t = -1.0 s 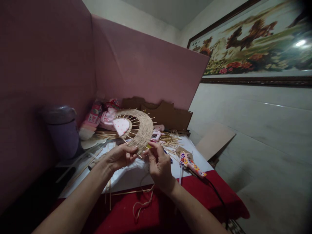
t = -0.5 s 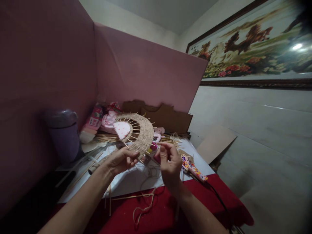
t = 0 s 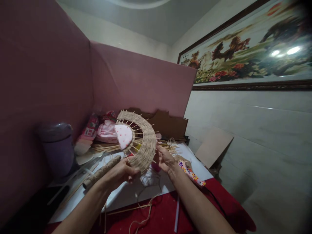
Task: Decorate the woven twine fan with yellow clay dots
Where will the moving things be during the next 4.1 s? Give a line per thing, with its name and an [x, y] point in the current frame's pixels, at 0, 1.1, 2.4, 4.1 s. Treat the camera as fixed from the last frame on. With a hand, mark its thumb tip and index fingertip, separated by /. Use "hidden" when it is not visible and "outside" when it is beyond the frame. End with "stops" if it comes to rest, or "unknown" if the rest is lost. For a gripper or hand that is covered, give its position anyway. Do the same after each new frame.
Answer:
woven twine fan: [136, 138] [150, 138] [147, 152] [151, 176]
left hand: [141, 171]/[143, 163] [126, 150]/[125, 150] [126, 152]/[127, 149] [131, 160]/[130, 157]
right hand: [155, 143]/[152, 144] [170, 145]/[167, 143] [181, 141]/[168, 145] [173, 149]/[175, 153]

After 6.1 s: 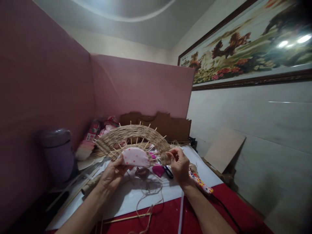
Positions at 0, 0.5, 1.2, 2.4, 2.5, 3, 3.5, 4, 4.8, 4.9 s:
woven twine fan: [135, 144] [136, 146] [137, 138] [112, 128] [120, 130] [131, 137] [131, 141] stops
left hand: [125, 156]/[125, 152] [126, 157]/[126, 154] [122, 153]/[123, 146] [135, 148]/[132, 143] [135, 147]/[133, 145] [138, 154]/[139, 153] [138, 159]/[139, 159] [139, 159]/[141, 160] stops
right hand: [170, 152]/[169, 153] [167, 154]/[166, 156] [146, 173]/[146, 173] [149, 158]/[149, 155] [152, 157]/[153, 161] [155, 155]/[155, 160] [152, 160]/[154, 168] [151, 162]/[153, 168] [166, 161]/[162, 152] [165, 161]/[161, 151]

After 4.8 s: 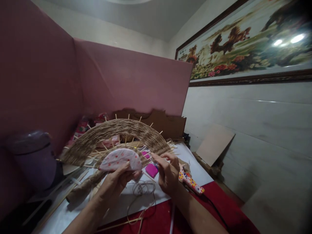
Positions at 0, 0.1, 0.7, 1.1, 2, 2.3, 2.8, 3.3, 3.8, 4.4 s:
woven twine fan: [119, 144] [120, 144] [122, 146] [123, 148] [125, 150] [124, 152] [125, 153] [125, 153] [111, 130] [120, 138]
left hand: [130, 164]/[133, 165] [131, 164]/[135, 165] [133, 165]/[137, 163] [134, 166]/[137, 165] [134, 167]/[137, 166] [134, 167]/[137, 168] [134, 167]/[138, 168] [134, 167]/[136, 168] [121, 140]/[122, 139] [126, 145]/[126, 144]
right hand: [159, 166]/[154, 157] [158, 166]/[153, 156] [154, 164]/[152, 151] [156, 163]/[154, 151] [159, 165]/[156, 154] [153, 168]/[153, 169] [152, 170]/[148, 170] [153, 171]/[149, 170] [160, 169]/[156, 168] [157, 171]/[155, 172]

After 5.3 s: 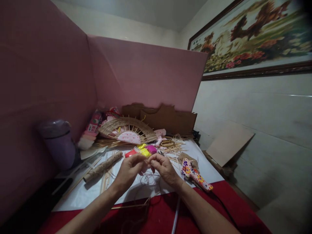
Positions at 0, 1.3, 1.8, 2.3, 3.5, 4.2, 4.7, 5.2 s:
spool of jute twine: [103, 167] [103, 167] [103, 167] [109, 162] [107, 138] [117, 144] [122, 189] [116, 153]
left hand: [147, 163]/[149, 162] [134, 156]/[135, 153] [144, 169]/[144, 166] [109, 166]/[109, 165] [104, 160]/[116, 145] [105, 160]/[115, 145] [104, 187]/[118, 173] [104, 172]/[116, 150]
right hand: [151, 161]/[148, 163] [165, 149]/[164, 158] [167, 148]/[166, 156] [162, 151]/[161, 157] [137, 162]/[138, 167] [132, 179]/[132, 183] [139, 164]/[140, 169] [137, 187]/[134, 192]

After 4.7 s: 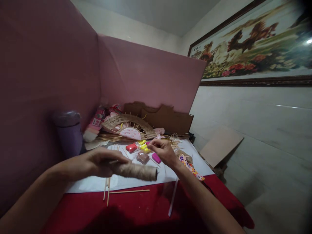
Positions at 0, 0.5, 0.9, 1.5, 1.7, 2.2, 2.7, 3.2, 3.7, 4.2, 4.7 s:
spool of jute twine: [132, 170] [126, 141] [122, 131] [138, 176] [135, 146] [147, 141] [167, 127] hidden hidden hidden hidden
left hand: [115, 168]/[126, 159] [116, 156]/[125, 139] [114, 147]/[119, 134] [124, 173]/[132, 166] [126, 157]/[133, 147] [141, 153]/[141, 145] [134, 165]/[139, 150] [137, 166]/[144, 157] [135, 161]/[133, 167] [144, 142]/[141, 152] [142, 150]/[138, 157]
right hand: [143, 153]/[144, 158] [140, 173]/[138, 177] [140, 173]/[138, 177] [144, 158]/[146, 162] [138, 169]/[139, 173] [139, 159]/[137, 152] [170, 129]/[171, 129] [166, 126]/[161, 123] [160, 137]/[159, 142] [146, 153]/[148, 157] [147, 150]/[147, 157]

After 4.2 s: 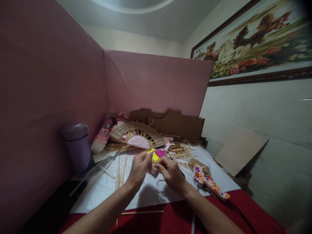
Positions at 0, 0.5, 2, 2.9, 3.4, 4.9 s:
woven twine fan: [138, 135] [138, 135] hidden [153, 133] [151, 132] [153, 136]
left hand: [154, 152]/[151, 164] [152, 162]/[149, 170] unknown
right hand: [156, 164]/[159, 169] [157, 161]/[158, 169] [153, 169]/[154, 171] [175, 148]/[175, 153] [177, 148]/[176, 153] [166, 154]/[164, 156]

